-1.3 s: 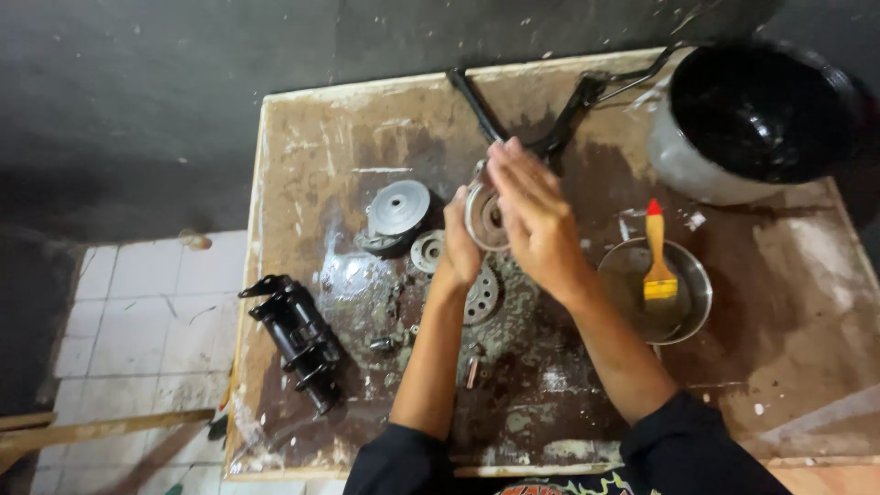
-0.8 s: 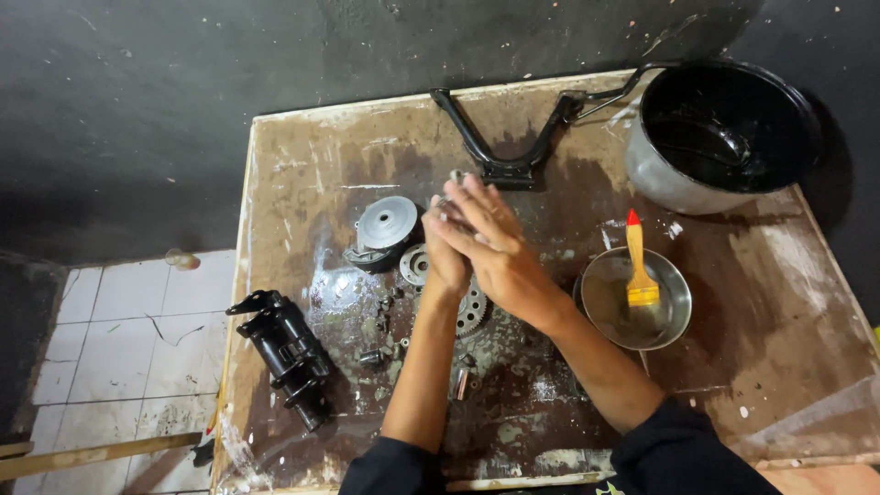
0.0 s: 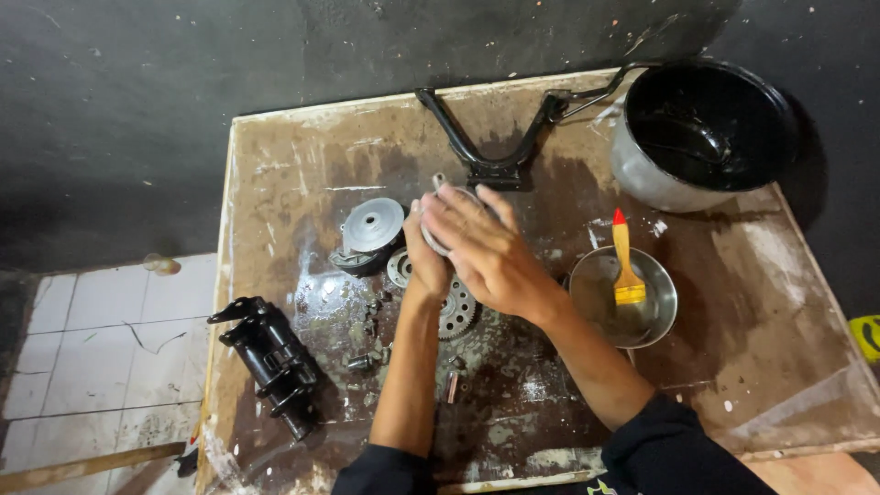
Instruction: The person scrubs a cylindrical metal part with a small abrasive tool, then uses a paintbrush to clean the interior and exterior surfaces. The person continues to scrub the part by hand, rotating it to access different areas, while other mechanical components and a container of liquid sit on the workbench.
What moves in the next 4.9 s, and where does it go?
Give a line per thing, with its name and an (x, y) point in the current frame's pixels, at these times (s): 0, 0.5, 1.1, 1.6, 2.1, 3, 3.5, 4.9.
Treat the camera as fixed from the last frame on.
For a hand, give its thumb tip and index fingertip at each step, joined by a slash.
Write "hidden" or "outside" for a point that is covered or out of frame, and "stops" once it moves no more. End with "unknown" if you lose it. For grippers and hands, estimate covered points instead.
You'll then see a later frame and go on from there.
round gray metal housing: (451, 220) (452, 234) (440, 215) (439, 222) (461, 234) (481, 241) (479, 243) (490, 239)
left hand: (411, 202)/(455, 213) (415, 211)/(464, 202) (399, 206)/(447, 186) (384, 202)/(440, 178) (416, 203)/(472, 191) (448, 202)/(499, 200) (455, 209)/(494, 205) (468, 209)/(520, 230)
right hand: (454, 251)/(422, 221) (461, 236)/(446, 192) (444, 245)/(424, 222) (483, 231)/(475, 215) (496, 234)/(499, 224) (503, 222)/(502, 211) (502, 220)/(503, 214) (475, 287)/(474, 285)

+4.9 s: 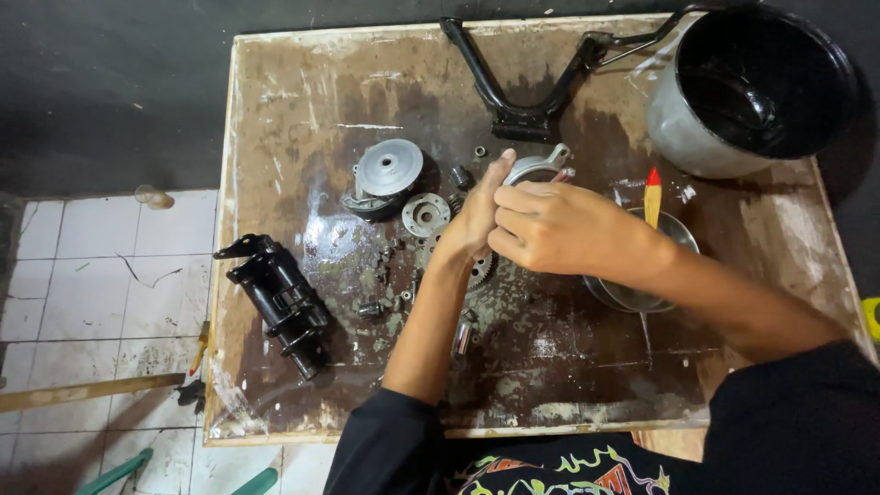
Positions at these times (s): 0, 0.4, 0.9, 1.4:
round gray metal housing: (532, 183) (535, 177) (490, 164) (489, 168)
left hand: (508, 150)/(560, 178) (508, 149)/(559, 168) (435, 141)/(514, 137) (435, 148)/(494, 122)
right hand: (516, 232)/(516, 229) (537, 231)/(540, 228) (540, 189)/(533, 183) (511, 209)/(503, 202)

